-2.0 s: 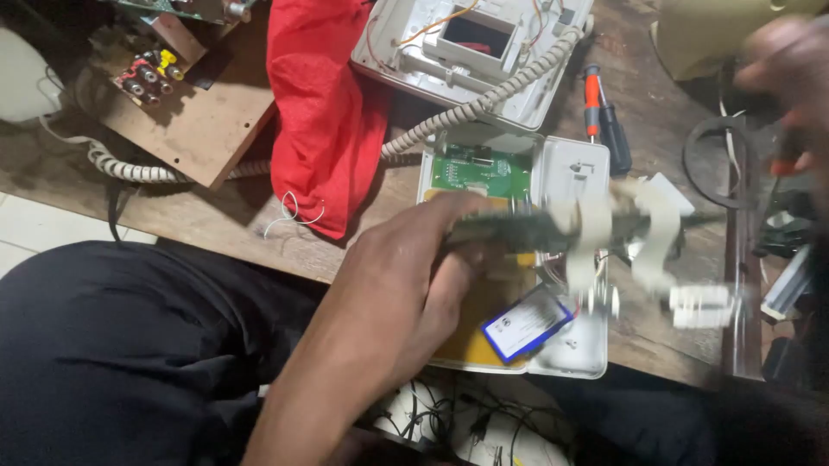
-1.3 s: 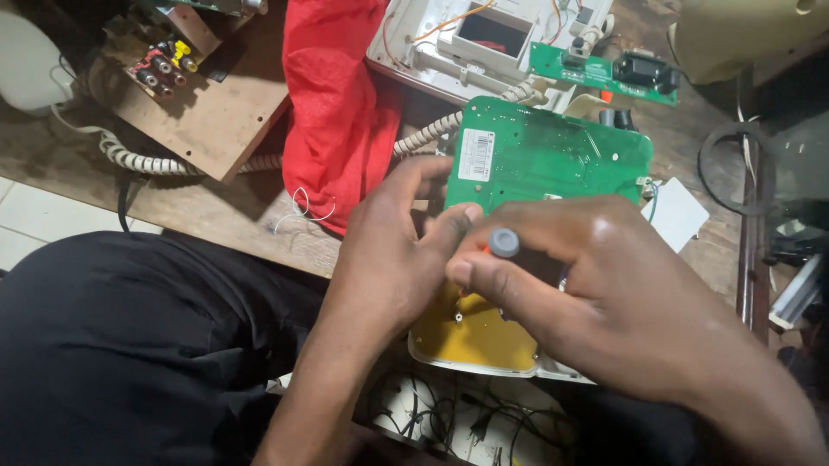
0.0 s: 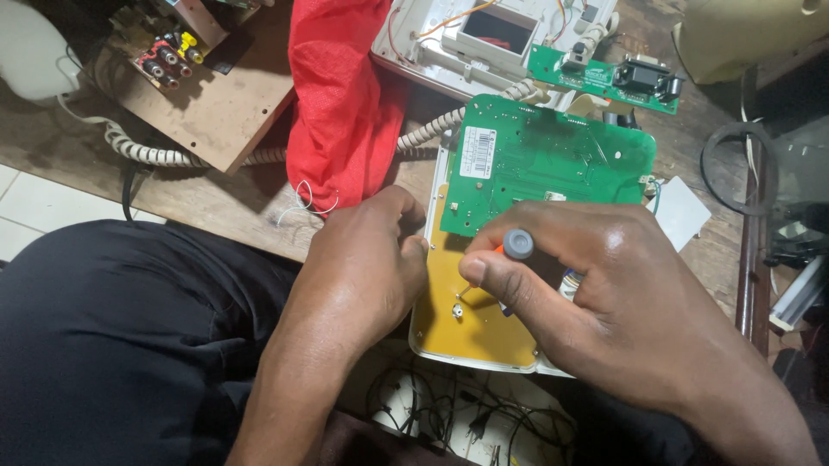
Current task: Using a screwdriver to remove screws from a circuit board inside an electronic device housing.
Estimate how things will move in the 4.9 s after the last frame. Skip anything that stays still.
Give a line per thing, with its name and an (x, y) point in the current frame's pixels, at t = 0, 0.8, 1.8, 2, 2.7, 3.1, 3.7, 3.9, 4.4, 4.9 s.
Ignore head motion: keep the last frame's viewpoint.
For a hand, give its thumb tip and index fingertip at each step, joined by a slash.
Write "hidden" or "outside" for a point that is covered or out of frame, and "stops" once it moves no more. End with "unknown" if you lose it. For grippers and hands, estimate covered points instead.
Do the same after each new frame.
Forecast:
orange screwdriver with grey cap: (499, 255) (462, 279) (509, 222) (489, 234) (488, 242) (482, 286) hidden hidden hidden hidden
left hand: (409, 247)/(413, 228) (409, 249)/(413, 226) (447, 294)/(425, 256) (446, 292)/(428, 254) (441, 289)/(429, 254) (443, 288)/(428, 254) (438, 295)/(428, 254) (426, 293)/(429, 258) (435, 292)/(429, 258) (439, 294)/(426, 256)
right hand: (470, 259)/(472, 278) (447, 304)/(502, 311) (508, 241)/(496, 174) (481, 249)/(471, 195) (475, 258)/(467, 201) (462, 303)/(503, 292) (542, 360)/(511, 334) (520, 346)/(479, 321) (533, 354)/(486, 319) (515, 341)/(490, 320)

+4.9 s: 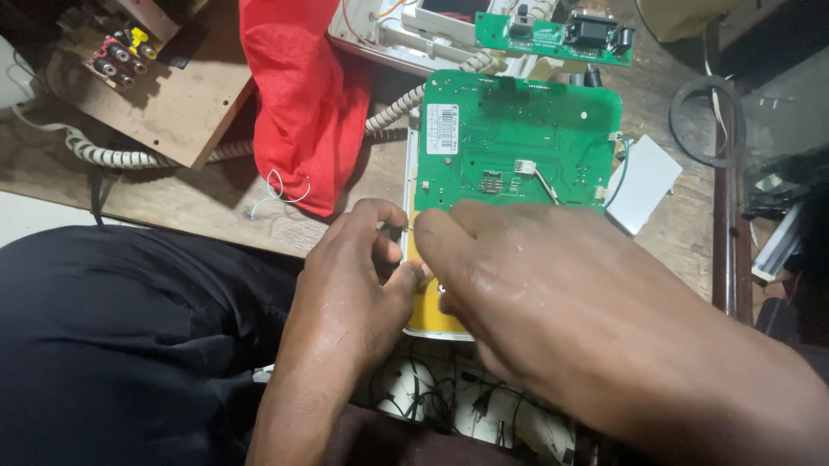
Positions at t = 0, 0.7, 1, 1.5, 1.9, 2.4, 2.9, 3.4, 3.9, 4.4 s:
orange screwdriver with grey cap: hidden hidden hidden (458, 276) (470, 268) (473, 284) (443, 233) (432, 263) (414, 244) (409, 256)
left hand: (420, 269)/(404, 233) (419, 272)/(407, 235) (416, 269)/(405, 233) (421, 272)/(408, 233) (422, 269)/(407, 232) (415, 269)/(407, 230) (418, 268)/(407, 231) (405, 268)/(408, 227) (400, 270)/(410, 223) (395, 276)/(410, 222)
right hand: (493, 304)/(467, 285) (506, 309)/(456, 283) (431, 276)/(477, 264) (474, 288)/(473, 280) (482, 285)/(479, 270) (463, 308)/(455, 284) (426, 254)/(421, 228) (455, 280)/(484, 277) (436, 273)/(458, 268) (433, 278)/(449, 268)

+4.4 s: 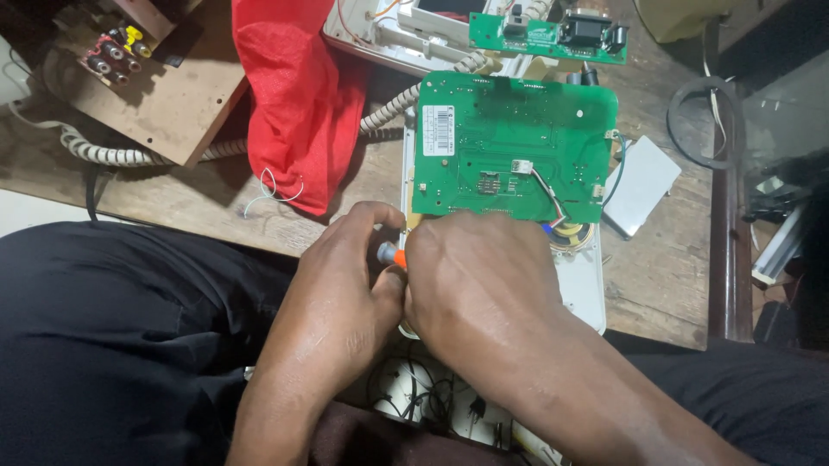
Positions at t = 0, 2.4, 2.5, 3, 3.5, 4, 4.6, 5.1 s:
orange screwdriver with grey cap: (400, 259) hidden (767, 29) (655, 120) (395, 277) (395, 282) (391, 290) (391, 296)
narrow green connector board: (548, 38) (548, 38) (548, 38) (542, 60) (550, 43) stops
white rectangular plastic cover: (641, 185) (743, 34) (689, 47) (661, 69) (630, 95) stops
left hand: (385, 279)/(402, 225) (394, 267)/(394, 231) (395, 266)/(393, 232) (381, 284)/(386, 250) (403, 311)/(394, 273) (393, 322)/(394, 272) (392, 324)/(393, 274) (396, 301)/(396, 274)
right hand: (423, 281)/(441, 271) (744, 38)/(752, 66) (699, 65)/(721, 70) (608, 81)/(622, 115) (377, 289)/(398, 301) (377, 299)/(390, 296) (375, 307)/(395, 309) (378, 313)/(393, 315)

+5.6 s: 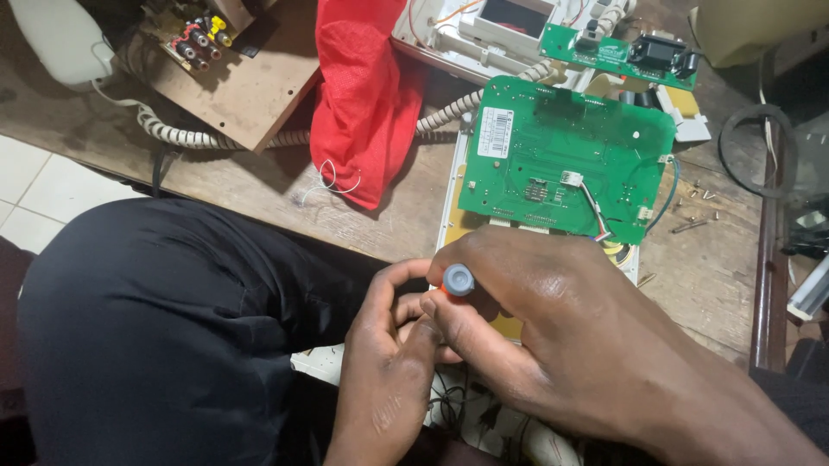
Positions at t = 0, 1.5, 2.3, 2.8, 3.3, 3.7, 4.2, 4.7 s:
orange screwdriver with grey cap: (453, 287) (455, 310) hidden hidden (464, 302) hidden hidden hidden
left hand: (442, 297)/(439, 269) (437, 322)/(442, 271) (443, 318)/(435, 270) (435, 322)/(436, 270) (437, 327)/(436, 268) (442, 326)/(440, 266) (450, 322)/(443, 265) (436, 344)/(445, 270)
right hand: (442, 300)/(449, 303) (447, 329)/(459, 324) (433, 351)/(465, 322) (429, 316)/(503, 305) (426, 330)/(497, 292) (425, 307)/(508, 298) (451, 329)/(496, 318) (464, 347)/(456, 340)

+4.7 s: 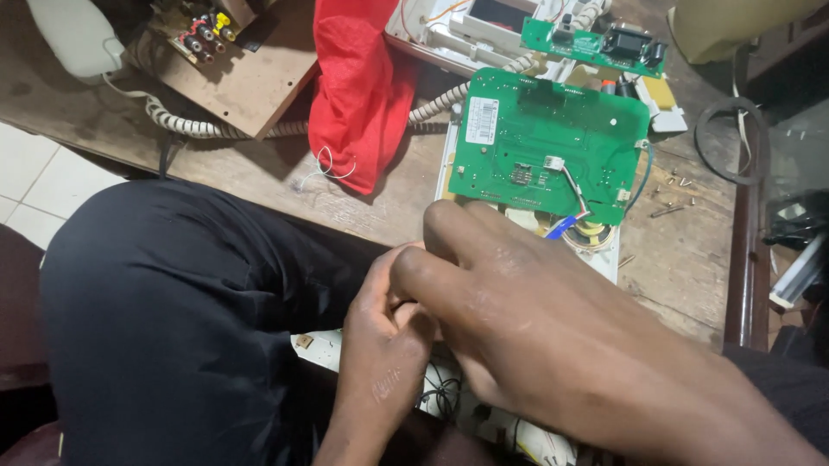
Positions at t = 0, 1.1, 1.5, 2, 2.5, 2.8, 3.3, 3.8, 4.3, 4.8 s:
orange screwdriver with grey cap: hidden hidden hidden hidden (597, 262) (566, 259) (564, 266) (561, 269) stops
left hand: (426, 318)/(434, 251) (419, 321)/(431, 251) (422, 325)/(430, 250) (444, 299)/(431, 255) (517, 324)/(516, 306) (544, 320)/(554, 315) (543, 319)/(555, 327) stops
right hand: (448, 312)/(440, 303) (417, 292)/(448, 283) (435, 296)/(450, 294) (673, 193)/(687, 204) (586, 231)/(612, 209) (563, 242)/(586, 218) (560, 245)/(577, 224) (551, 255)/(573, 226) stops

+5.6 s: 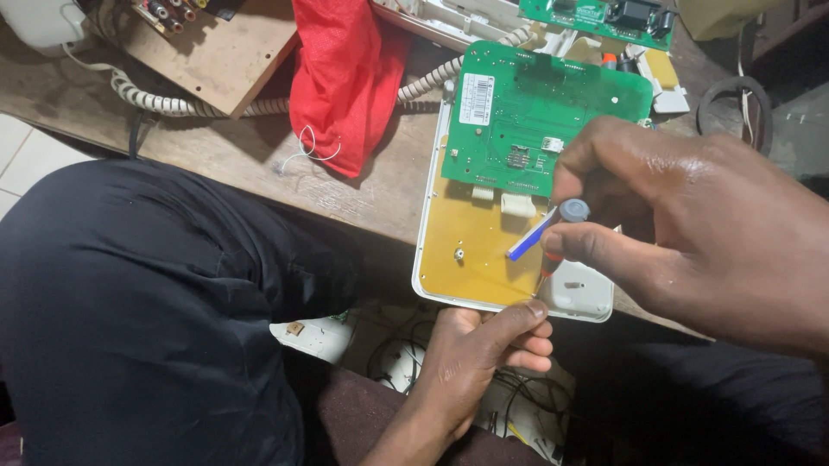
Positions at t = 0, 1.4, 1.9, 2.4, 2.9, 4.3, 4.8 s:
orange screwdriver with grey cap: (553, 255) (568, 257) (569, 300) (544, 295) (593, 299) (597, 299) (616, 297)
left hand: (541, 304)/(548, 303) (538, 303)/(547, 308) (519, 299)/(539, 311) stops
right hand: (549, 234)/(566, 206) (562, 257)/(572, 246) (574, 321)/(627, 320) (564, 298)/(636, 306) (589, 311)/(605, 309) (561, 320)/(602, 295) (556, 319)/(598, 287)

